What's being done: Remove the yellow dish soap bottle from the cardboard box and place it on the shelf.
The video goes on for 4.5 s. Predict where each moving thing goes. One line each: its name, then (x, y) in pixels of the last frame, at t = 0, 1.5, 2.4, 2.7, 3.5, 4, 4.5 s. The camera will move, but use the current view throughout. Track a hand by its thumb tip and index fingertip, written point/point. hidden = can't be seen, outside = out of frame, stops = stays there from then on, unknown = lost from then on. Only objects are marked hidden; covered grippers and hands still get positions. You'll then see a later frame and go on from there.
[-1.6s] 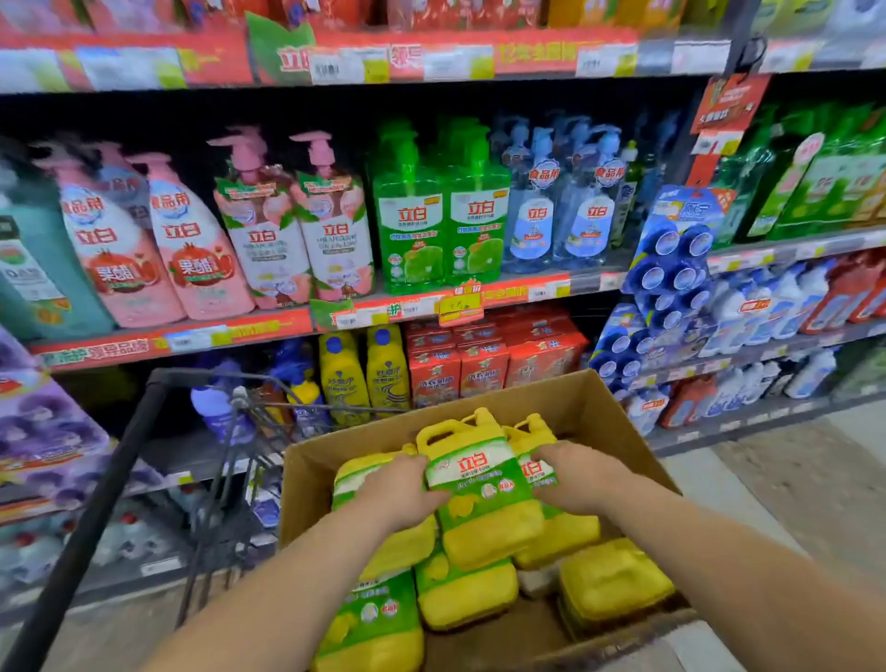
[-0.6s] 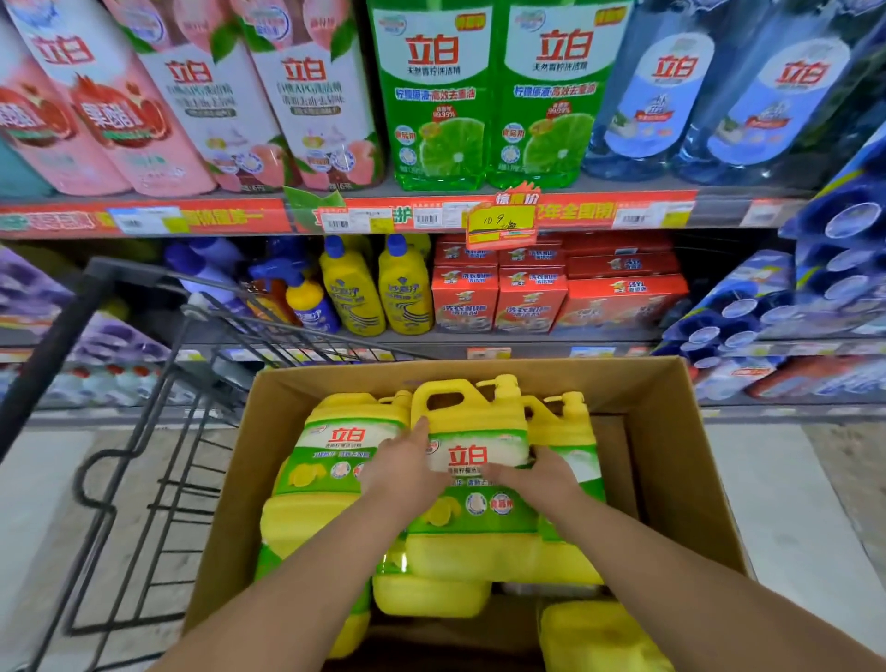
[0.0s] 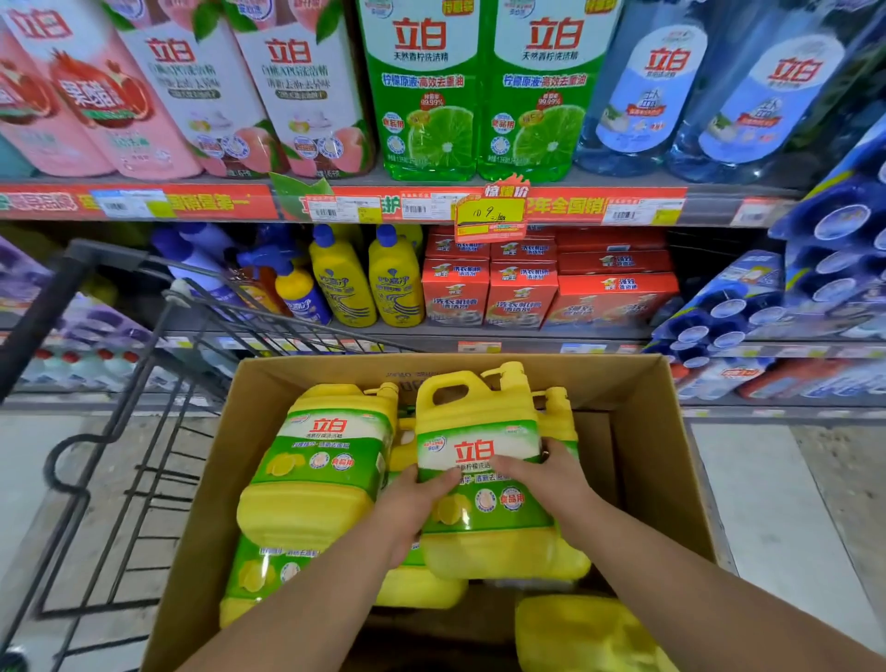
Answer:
yellow dish soap jug with green label: (480, 474) hidden hidden outside outside outside outside

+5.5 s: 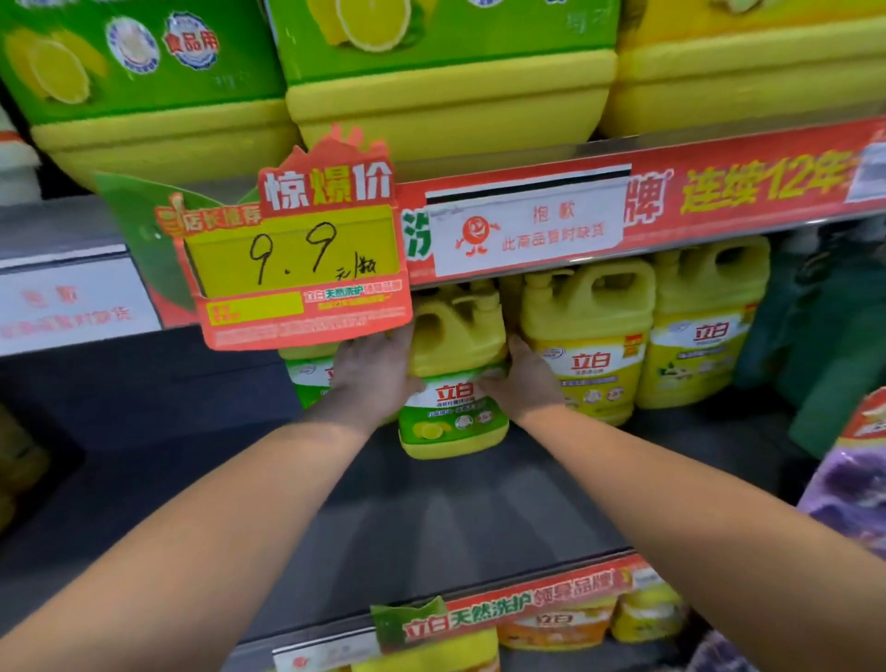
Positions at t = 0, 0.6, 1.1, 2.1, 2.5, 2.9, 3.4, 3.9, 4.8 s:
left hand: (422, 383)/(406, 301) (427, 378)/(409, 303) (514, 459)/(509, 409) unknown
right hand: (478, 378)/(496, 345) (480, 385)/(498, 346) (582, 486)/(593, 413) unknown

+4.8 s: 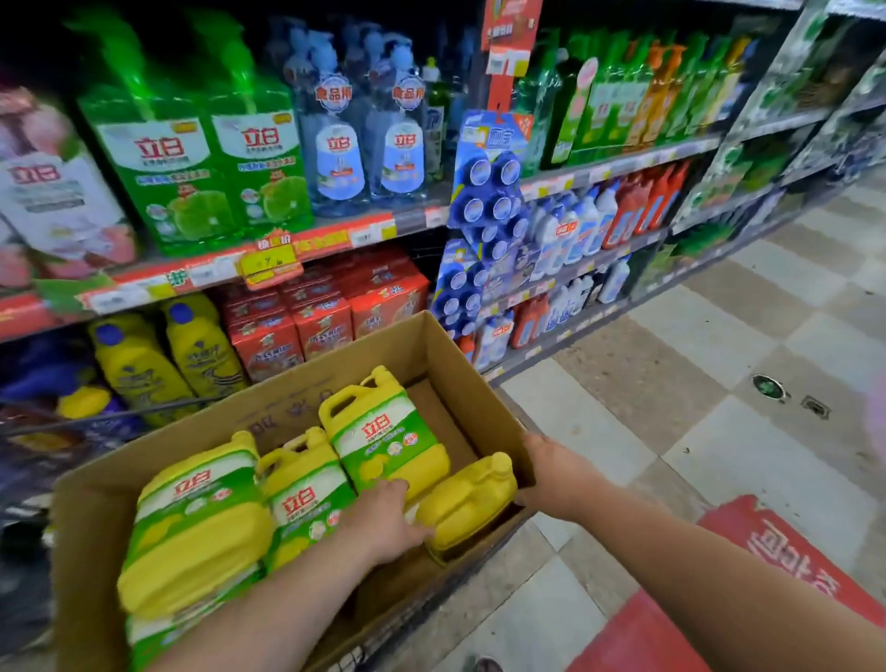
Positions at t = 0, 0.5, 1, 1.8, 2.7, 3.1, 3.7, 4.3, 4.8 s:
yellow dish soap jug with green label: (467, 504) (461, 506) (456, 501) (320, 346) hidden hidden hidden hidden hidden
left hand: (434, 526)/(405, 485) (455, 541)/(415, 492) (426, 497)/(404, 492) (235, 275)/(192, 293) unknown
right hand: (514, 495)/(521, 433) (483, 478)/(483, 434) (465, 472)/(472, 432) (321, 310)/(308, 262) unknown

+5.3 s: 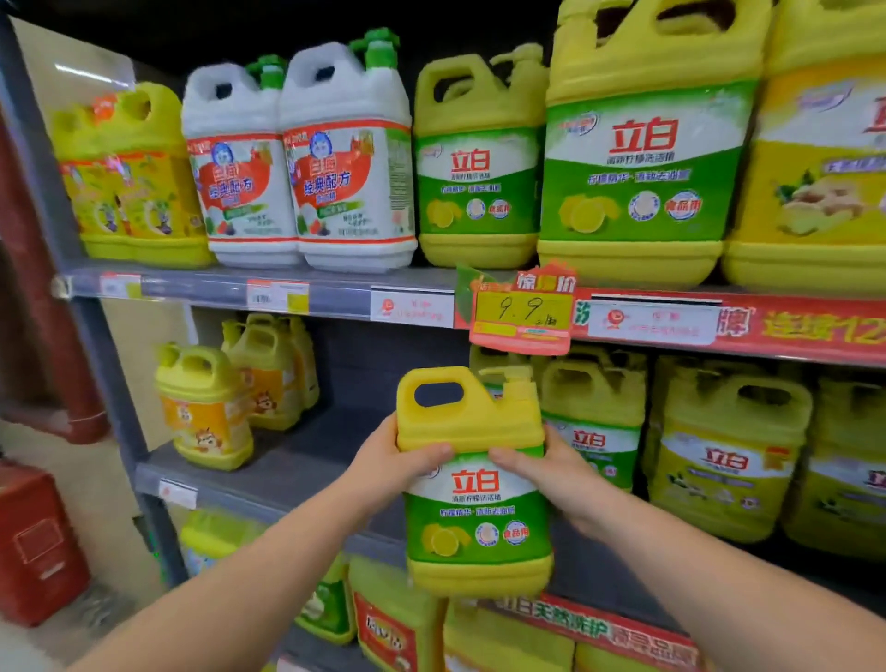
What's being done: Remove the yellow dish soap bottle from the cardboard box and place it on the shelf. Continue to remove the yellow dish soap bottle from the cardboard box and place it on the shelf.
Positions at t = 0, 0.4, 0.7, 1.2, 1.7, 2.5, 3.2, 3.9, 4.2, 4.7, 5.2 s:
yellow dish soap jug with green label: (475, 484) (475, 459) (476, 443) (490, 429) (495, 418) (488, 411) (508, 422) stops
left hand: (450, 449)/(434, 424) (454, 436)/(443, 411) (454, 426)/(448, 400) (470, 419)/(464, 350) (474, 409)/(480, 347) (498, 420)/(511, 378) outside unknown
right hand: (481, 456)/(503, 422) (482, 445)/(500, 423) (473, 436)/(500, 417) (509, 424)/(533, 356) (518, 414)/(531, 350) (535, 418)/(553, 363) outside unknown

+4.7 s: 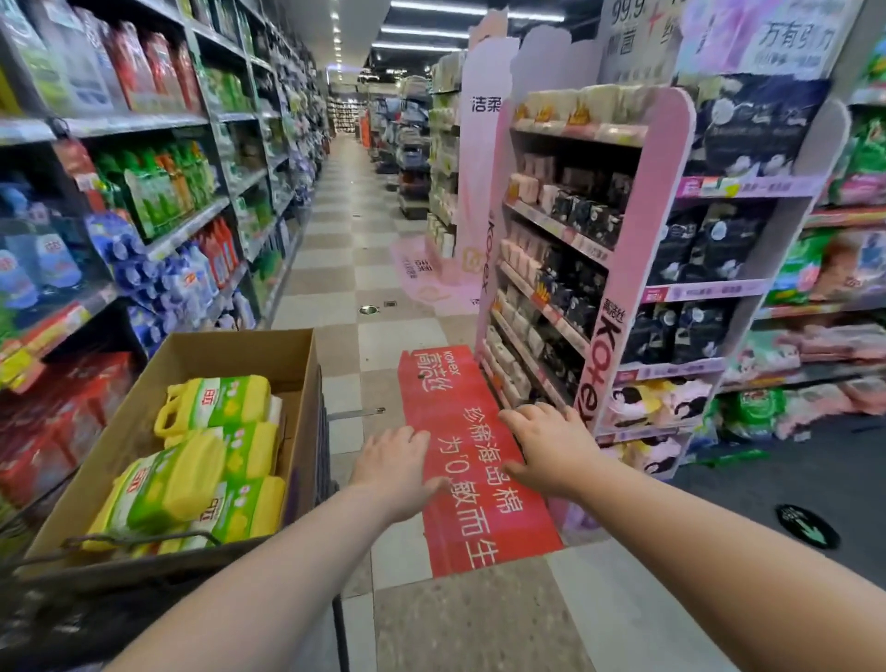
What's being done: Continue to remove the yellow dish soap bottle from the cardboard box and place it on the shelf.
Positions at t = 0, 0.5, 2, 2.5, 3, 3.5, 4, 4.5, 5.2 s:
yellow dish soap jug with green label: (163, 488) (163, 488) (167, 481) (171, 493) (152, 448) (93, 414) (83, 433) outside hidden
left hand: (450, 473)/(427, 435) (408, 379)/(381, 361) (146, 492)/(124, 524) (131, 496)/(137, 540) (128, 453)/(122, 481) (71, 425)/(43, 457) (56, 451)/(41, 469) outside unknown
right hand: (496, 458)/(496, 402) (442, 349)/(431, 320) (163, 457)/(161, 457) (143, 481)/(156, 479) (137, 443)/(120, 445) (83, 408)/(30, 399) (62, 427)/outside outside unknown

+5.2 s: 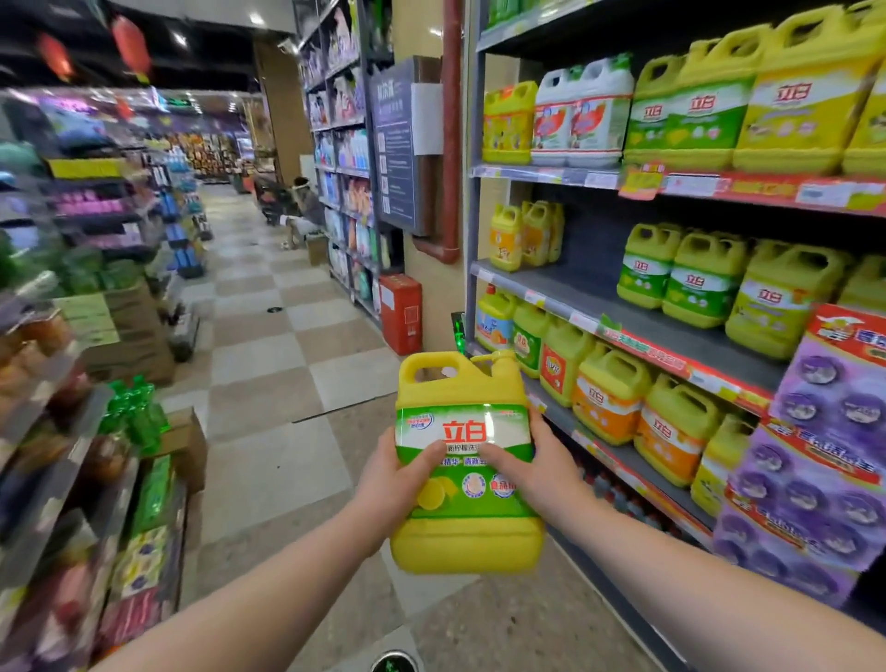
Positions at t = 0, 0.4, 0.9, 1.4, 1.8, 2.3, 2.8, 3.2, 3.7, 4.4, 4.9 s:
yellow dish soap jug with green label: (465, 463) (477, 345) (515, 298) (564, 281) (622, 268) (665, 270) (674, 277) (673, 278) (661, 266) (661, 266) hidden
left hand: (443, 436)/(425, 427) (462, 328)/(449, 328) (505, 288)/(500, 284) (563, 277)/(563, 276) (620, 265)/(619, 260) (654, 284)/(652, 263) (660, 291)/(663, 272) (663, 292)/(666, 272) (645, 291)/(646, 290) (636, 364)/(673, 353) (603, 516)/(672, 521)
right hand: (474, 443)/(500, 398) (483, 333)/(500, 308) (521, 289)/(540, 275) (574, 279)/(600, 268) (631, 272)/(661, 260) (669, 289)/(709, 272) (681, 297)/(725, 284) (681, 298)/(720, 290) (686, 299)/(721, 286) (654, 393)/(700, 386) (569, 586)/(651, 623)

